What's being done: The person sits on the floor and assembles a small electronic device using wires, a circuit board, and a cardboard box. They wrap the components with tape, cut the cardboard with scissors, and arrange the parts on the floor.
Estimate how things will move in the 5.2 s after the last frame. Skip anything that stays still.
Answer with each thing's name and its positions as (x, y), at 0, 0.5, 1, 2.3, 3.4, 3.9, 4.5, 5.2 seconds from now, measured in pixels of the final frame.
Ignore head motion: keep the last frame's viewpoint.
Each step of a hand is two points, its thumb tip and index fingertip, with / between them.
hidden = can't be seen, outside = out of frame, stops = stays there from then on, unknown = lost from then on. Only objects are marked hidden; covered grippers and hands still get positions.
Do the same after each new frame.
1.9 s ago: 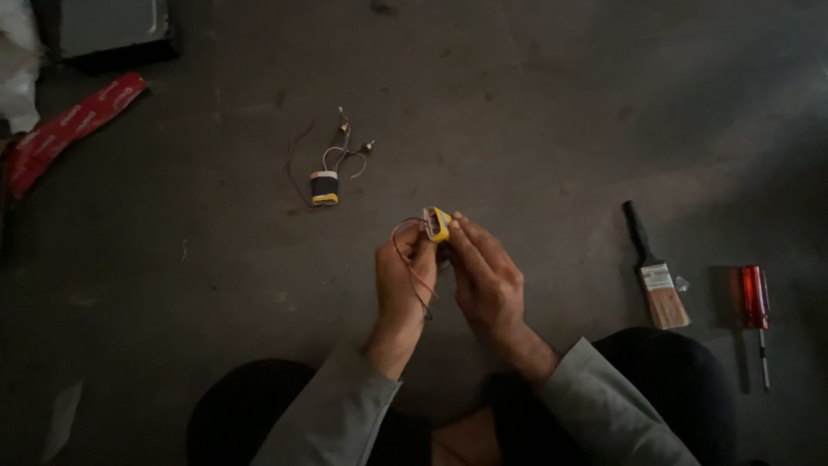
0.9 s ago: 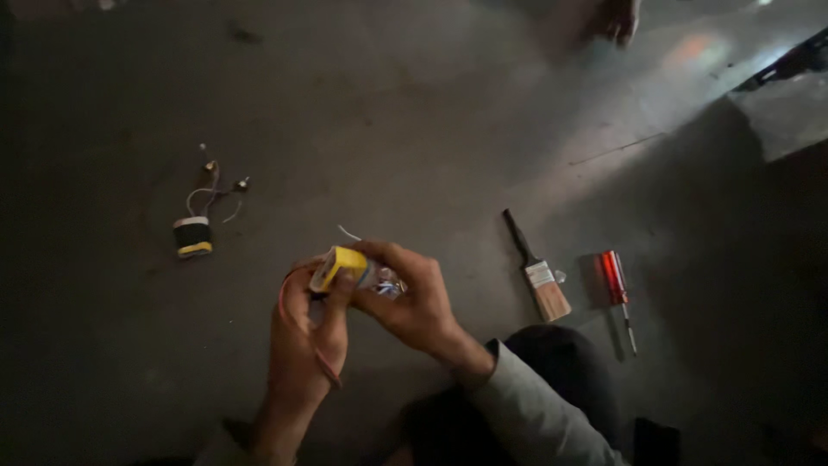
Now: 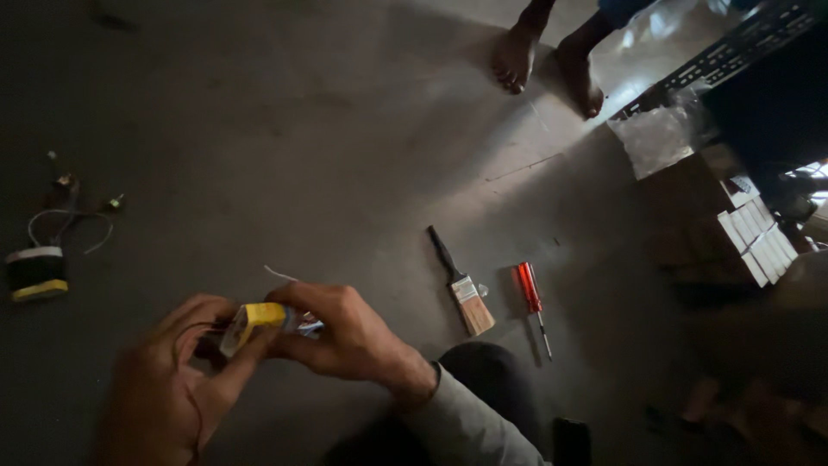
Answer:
yellow cardboard-wrapped circuit module with wires: (259, 324) (254, 304) (235, 283) (132, 269) (143, 348) (172, 455) (205, 447) (229, 345)
roll of black electrical tape: hidden hidden hidden (198, 352) hidden outside outside outside
left hand: (269, 336)/(250, 317) (271, 311)/(247, 302) (246, 289)/(229, 286) (144, 278)/(144, 274) (150, 355)/(153, 359) (180, 454)/(189, 437) (217, 455)/(209, 426) (231, 340)/(244, 336)
right hand: (265, 349)/(266, 304) (256, 323)/(257, 287) (235, 304)/(235, 272) (275, 288)/(282, 280) (222, 455)/(209, 430) outside outside (243, 450)/(241, 435)

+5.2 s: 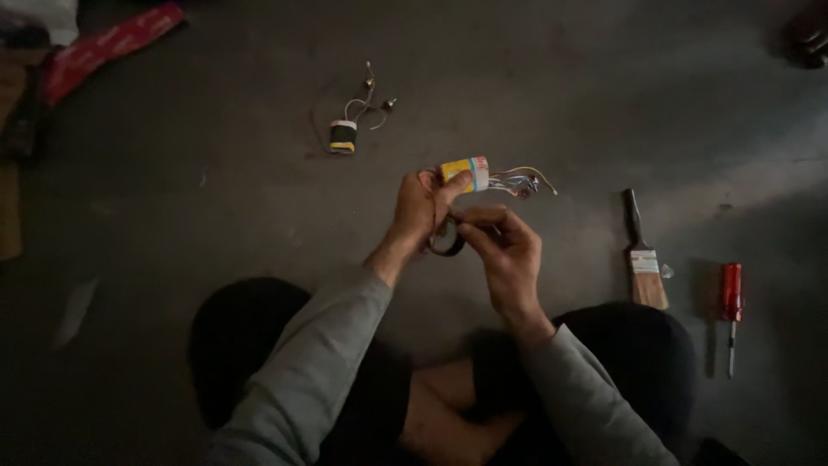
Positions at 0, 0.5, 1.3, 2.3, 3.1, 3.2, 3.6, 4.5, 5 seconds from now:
yellow cardboard-wrapped circuit module with wires: (464, 175) (460, 130) (476, 134) (498, 158) (493, 126) (490, 126) (490, 115) (495, 127) (501, 119)
roll of black electrical tape: (445, 237) (472, 168) (493, 156) (526, 181) (517, 146) (510, 152) (516, 147) (517, 139) (527, 127)
left hand: (469, 168)/(472, 176) (464, 127)/(458, 134) (476, 143)/(463, 137) (497, 156)/(500, 144) (484, 127)/(487, 119) (480, 127)/(484, 118) (477, 126)/(481, 108) (485, 132)/(490, 118) (490, 128)/(496, 107)
right hand: (462, 228)/(465, 217) (481, 146)/(487, 140) (499, 136)/(503, 131) (509, 148)/(509, 131) (500, 142)/(507, 119) (495, 152)/(500, 125) (501, 147)/(535, 118) (501, 141)/(505, 111) (512, 130)/(509, 103)

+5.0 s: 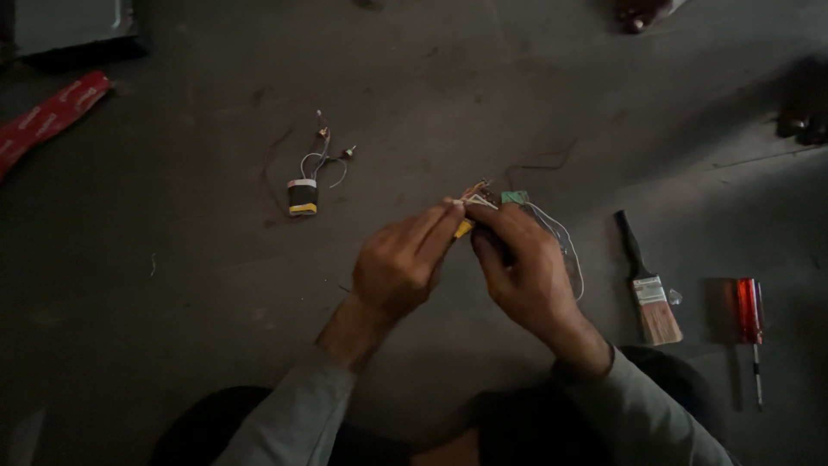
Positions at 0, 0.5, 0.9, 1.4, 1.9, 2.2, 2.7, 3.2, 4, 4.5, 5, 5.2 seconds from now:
yellow cardboard-wrapped circuit module with wires: (462, 220) (457, 220) (421, 202) (409, 201) (436, 233) (447, 244) (439, 246) (434, 247) (434, 244) (475, 225) (411, 256) (420, 242)
roll of black electrical tape: (494, 246) (490, 237) (450, 246) (432, 246) (435, 207) (441, 212) (432, 212) (423, 220) (419, 217) (453, 191) (377, 229) (375, 244)
left hand: (451, 228)/(455, 203) (444, 225)/(445, 204) (423, 209)/(417, 193) (408, 213)/(414, 209) (440, 239)/(443, 246) (446, 247)/(455, 255) (427, 248)/(442, 252) (423, 252)/(435, 256) (419, 249)/(430, 249) (318, 207)/(316, 204) (376, 217)/(391, 236) (361, 227)/(389, 253)
right hand: (478, 234)/(468, 205) (478, 244)/(491, 200) (470, 247)/(469, 232) (440, 263)/(439, 244) (455, 241)/(458, 230) (464, 238)/(464, 225) (454, 237)/(455, 222) (450, 250)/(450, 237) (453, 242)/(450, 231) (490, 224)/(488, 203) (423, 260)/(429, 245) (431, 246)/(436, 233)

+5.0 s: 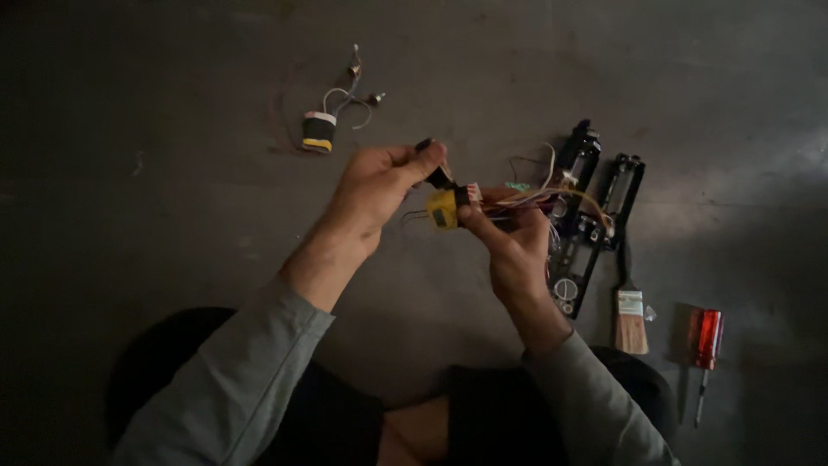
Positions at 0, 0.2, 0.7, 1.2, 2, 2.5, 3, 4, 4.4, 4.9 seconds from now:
yellow cardboard-wrapped circuit module with wires: (454, 206) (468, 193) (507, 191) (511, 202) (466, 219) (471, 213) (453, 226) (432, 220) stops
roll of black electrical tape: (433, 164) (440, 175) (486, 257) (479, 235) (464, 210) (453, 194) (433, 196) (417, 173) (418, 175) (421, 182)
left hand: (440, 150)/(443, 178) (436, 151)/(448, 191) (495, 238)/(472, 272) (485, 232)/(482, 239) (451, 182)/(453, 210) (437, 168)/(428, 207) (444, 185)/(405, 214) (420, 138)/(417, 173) (417, 138)/(414, 172) (423, 151)/(421, 183)
right hand: (468, 212)/(474, 198) (480, 199)/(486, 188) (523, 193)/(529, 182) (533, 203)/(528, 195) (485, 217)/(477, 211) (490, 211)/(487, 202) (467, 225)/(464, 208) (454, 232)/(452, 218) (448, 249)/(449, 210) (451, 254)/(452, 219)

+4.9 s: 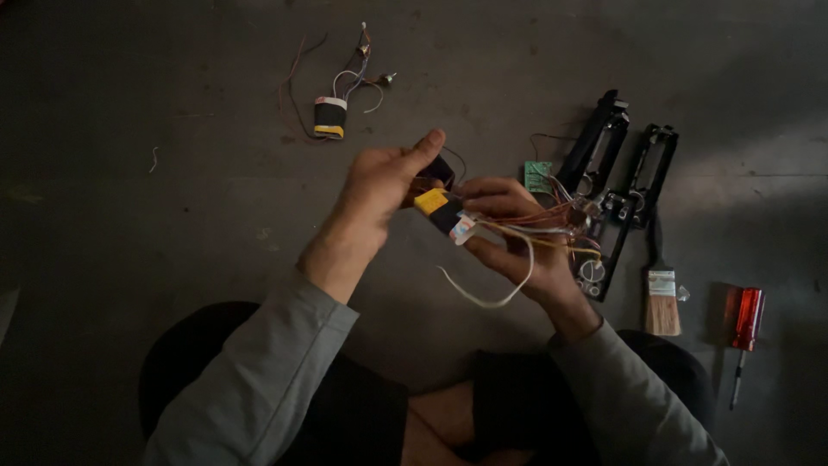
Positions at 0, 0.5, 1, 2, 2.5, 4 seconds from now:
yellow cardboard-wrapped circuit module with wires: (445, 215) (442, 219) (455, 207) (461, 208) (474, 200) (508, 181)
roll of black electrical tape: (436, 171) (434, 173) (448, 175) (448, 169) (463, 171) (513, 232)
left hand: (436, 137)/(436, 171) (440, 147)/(439, 180) (451, 156)/(447, 186) (463, 157)/(454, 180) (473, 157)/(466, 183) (507, 201)/(521, 225)
right hand: (469, 246)/(469, 210) (466, 244)/(462, 220) (486, 226)/(482, 195) (477, 210)/(480, 198) (486, 196)/(490, 191) (524, 171)/(525, 164)

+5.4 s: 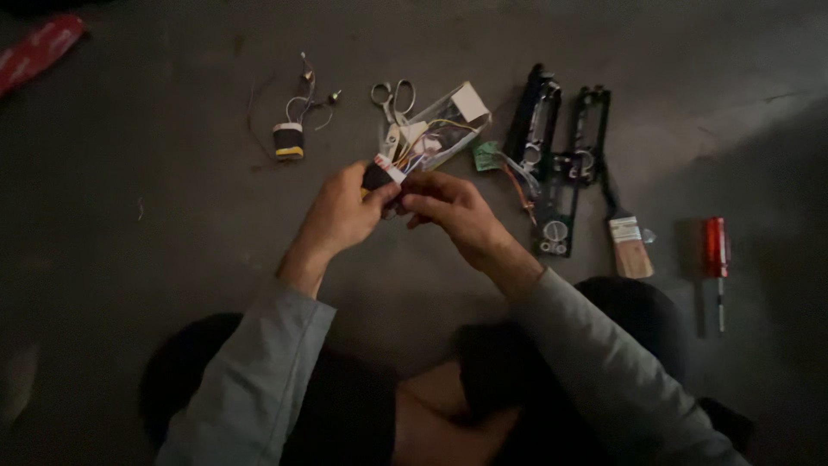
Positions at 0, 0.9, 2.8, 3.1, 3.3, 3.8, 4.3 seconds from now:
yellow cardboard-wrapped circuit module with wires: (380, 177) (302, 137) (199, 133) stops
small open cardboard box with white flaps: (442, 127) (442, 127) (442, 127) (442, 127) (442, 127) (442, 130) (442, 191)
left hand: (393, 186)/(385, 181) (303, 169)/(285, 156) unknown
right hand: (413, 201)/(399, 188) outside (434, 284)/(440, 244) (447, 268)/(461, 229) (458, 252)/(467, 223) (373, 141)/(409, 112) (444, 216)/(440, 211)

